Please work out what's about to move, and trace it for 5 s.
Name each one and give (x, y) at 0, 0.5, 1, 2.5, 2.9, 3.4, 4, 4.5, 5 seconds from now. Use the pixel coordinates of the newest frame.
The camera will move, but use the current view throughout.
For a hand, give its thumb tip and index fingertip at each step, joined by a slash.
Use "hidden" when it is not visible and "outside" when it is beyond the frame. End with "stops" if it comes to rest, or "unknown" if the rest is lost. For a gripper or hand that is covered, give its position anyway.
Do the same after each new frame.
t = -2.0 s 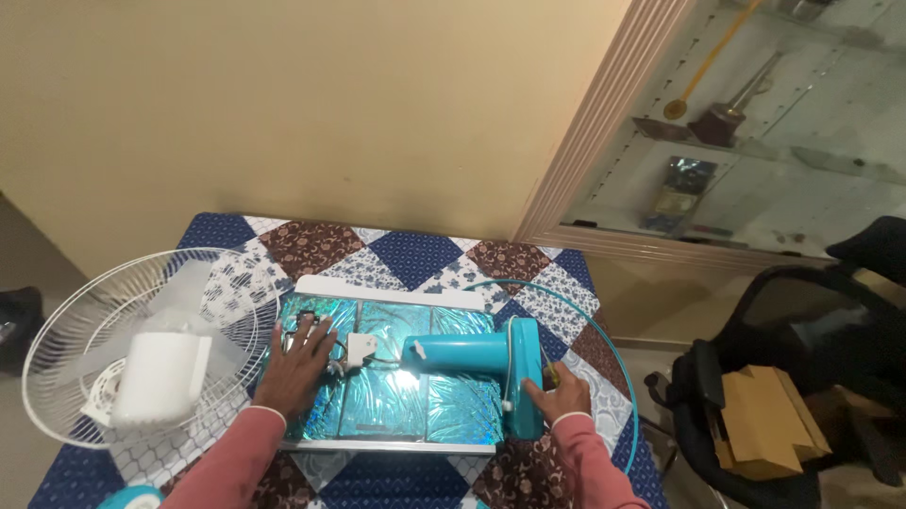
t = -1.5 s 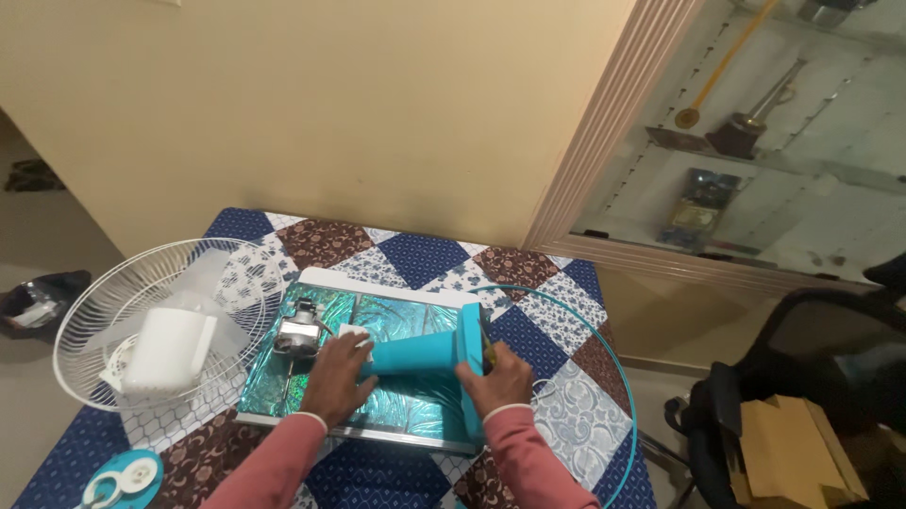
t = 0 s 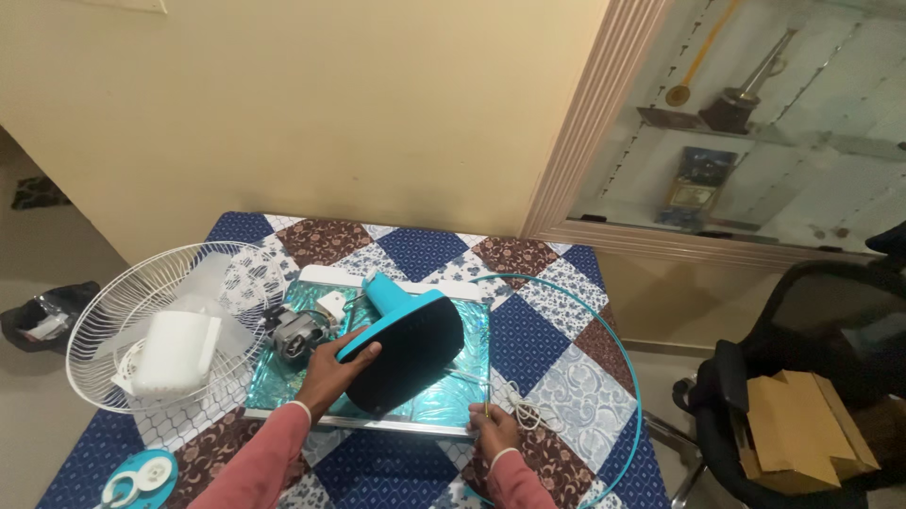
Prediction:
teal fan stand with black base: (401, 345) (401, 357) (405, 351) (422, 335) stops
yellow-handled screwdriver: (487, 407) (435, 389) (416, 389) (411, 378) (406, 376) (402, 377) (403, 380) (401, 373) (400, 373)
left hand: (380, 349)/(369, 332) (379, 389)/(371, 343) (377, 387)/(375, 353) (386, 371)/(382, 331) (387, 369)/(384, 330) (387, 370)/(384, 333) stops
right hand: (473, 415)/(470, 409) (421, 400)/(422, 390) (402, 398)/(404, 376) (409, 383)/(408, 378) (411, 379)/(407, 380) (413, 376)/(400, 390) (415, 374)/(400, 390) (407, 374)/(404, 387) (402, 383)/(407, 371)

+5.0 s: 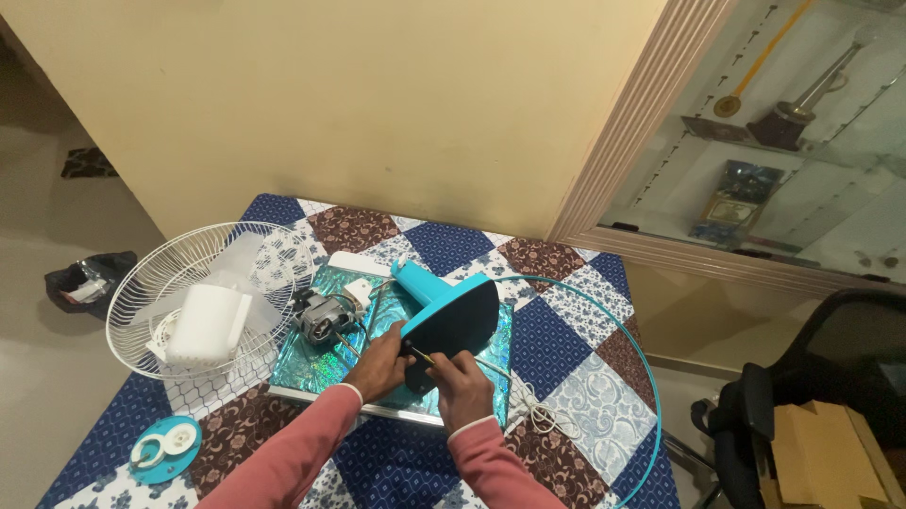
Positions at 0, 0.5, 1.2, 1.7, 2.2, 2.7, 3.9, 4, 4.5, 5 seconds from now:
teal fan stand with black base: (450, 320) (450, 318) (451, 316) (450, 314) (449, 314) (446, 315) (425, 332) (431, 334) (441, 319) (448, 326)
yellow-handled screwdriver: (428, 361) (429, 362) (433, 367) (436, 365) (438, 361) (434, 363) (512, 323) (517, 321) (408, 314) (415, 321)
left hand: (409, 358)/(406, 323) (411, 357)/(406, 325) (412, 356)/(409, 328) (412, 355)/(407, 325) (413, 355)/(406, 327) (408, 355)/(404, 322) (367, 305)/(376, 307) (380, 316)/(379, 305) (392, 313)/(379, 287) (405, 322)/(395, 296)
right hand: (429, 370)/(435, 359) (435, 365)/(437, 368) (431, 367)/(438, 368) (436, 366)/(437, 358) (438, 370)/(438, 353) (431, 372)/(429, 369) (479, 321)/(503, 334) (481, 317)/(508, 331) (410, 322)/(413, 308) (420, 319)/(423, 315)

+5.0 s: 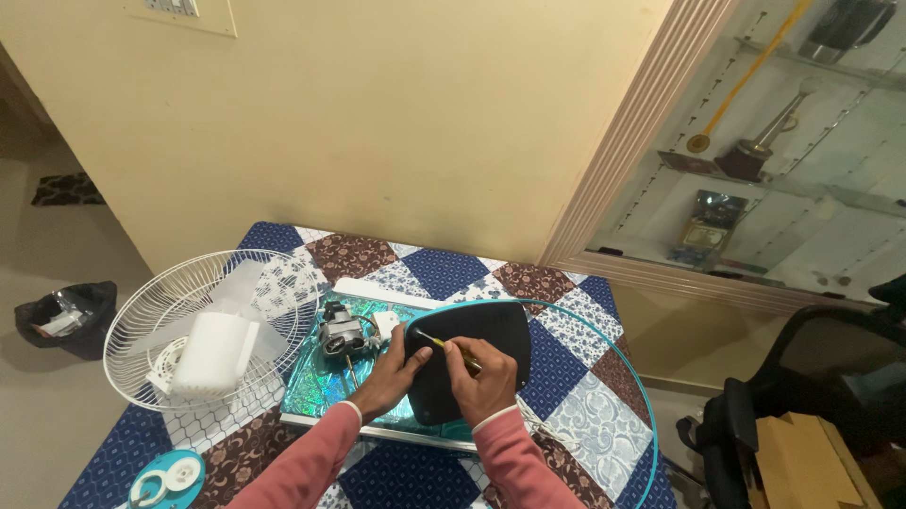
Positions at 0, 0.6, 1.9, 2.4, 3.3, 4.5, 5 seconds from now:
teal fan stand with black base: (469, 351) (468, 351) (468, 341) (467, 331) (466, 329) (462, 318) (467, 320)
yellow-handled screwdriver: (444, 346) (442, 347) (430, 335) (423, 322) (423, 317) (429, 311) (415, 306)
left hand: (428, 347)/(414, 322) (426, 347)/(416, 325) (427, 336)/(412, 315) (420, 325)/(415, 311) (413, 317)/(414, 309) (406, 309)/(405, 303) (409, 318)/(411, 307)
right hand: (450, 344)/(451, 340) (443, 345)/(447, 340) (430, 340)/(433, 333) (420, 332)/(423, 327) (425, 319)/(432, 321) (435, 322)/(434, 310) (405, 310)/(408, 299)

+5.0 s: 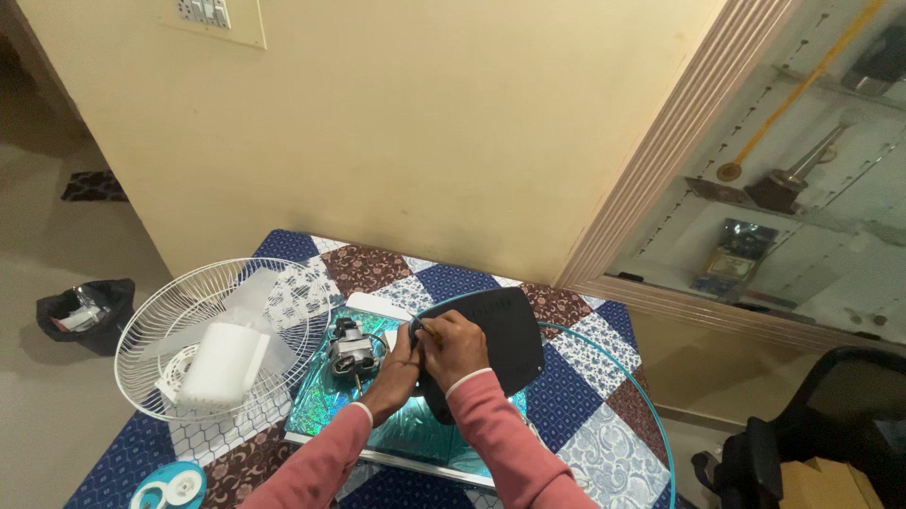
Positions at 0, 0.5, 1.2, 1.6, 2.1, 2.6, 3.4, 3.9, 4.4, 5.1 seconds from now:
teal fan stand with black base: (481, 346) (484, 355) (476, 367) (472, 373) (471, 377) (471, 382) (467, 385) (464, 374) (431, 363) (453, 356)
yellow-handled screwdriver: (429, 329) (436, 336) (472, 339) (545, 409) (515, 449) (518, 451) (548, 455) (540, 397) (522, 385) (531, 357)
small black rubber foot: (424, 341) (423, 342) (437, 348) (510, 407) (500, 447) stops
left hand: (423, 341)/(425, 329) (414, 369)/(428, 325) (428, 350)/(422, 333) (429, 354)/(421, 333) (429, 358)/(419, 337) (431, 363)/(423, 339) (427, 365)/(422, 343) (422, 355)/(421, 338) (369, 342)/(372, 345) (414, 369)/(415, 370)
right hand: (418, 333)/(422, 322) (425, 341)/(430, 326) (438, 350)/(439, 342) (510, 414)/(511, 407) (502, 455)/(503, 445) (503, 466)/(506, 450) (533, 451)/(534, 443) (520, 399)/(524, 384) (498, 381)/(505, 367) (510, 353)/(528, 341)

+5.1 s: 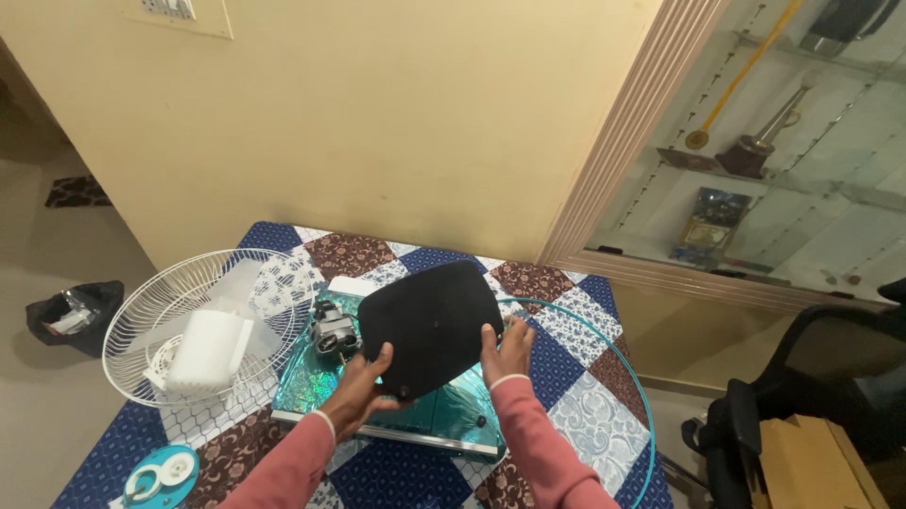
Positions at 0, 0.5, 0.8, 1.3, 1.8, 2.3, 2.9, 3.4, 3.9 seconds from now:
yellow-handled screwdriver: (507, 328) (445, 392) (443, 388) (438, 391) stops
right hand: (486, 325)/(503, 313) (446, 389)/(448, 383) (446, 384)/(448, 383) (435, 391)/(440, 388) (432, 399)/(435, 401) (434, 403)/(430, 397) (442, 396)/(438, 390) (435, 410)/(437, 396) (440, 399)/(439, 395)

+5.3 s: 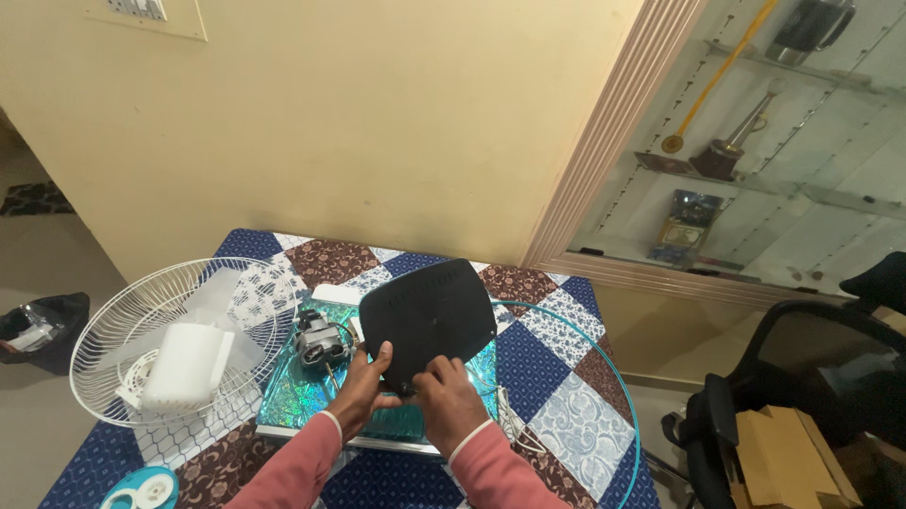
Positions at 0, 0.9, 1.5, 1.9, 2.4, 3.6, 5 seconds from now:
teal fan stand with black base: (428, 324) (425, 317) (423, 312) (417, 304) (413, 303) (425, 304) (430, 317)
yellow-handled screwdriver: (415, 392) (416, 384) (417, 381) (420, 372) (417, 370) (430, 372) (509, 421)
small black rubber foot: (405, 387) (405, 387) (405, 387) (405, 387) (405, 387) (437, 352) (481, 416)
left hand: (388, 342)/(384, 339) (386, 337)/(385, 338) (386, 333)/(386, 332) (380, 326)/(389, 329) (375, 326)/(386, 330) (390, 328)/(396, 333) (388, 327)/(389, 334)
right hand: (421, 399)/(419, 386) (421, 386)/(426, 388) (428, 389)/(428, 389) (438, 383)/(434, 378) (407, 377)/(413, 358) (440, 365)/(435, 353) (483, 425)/(484, 424)

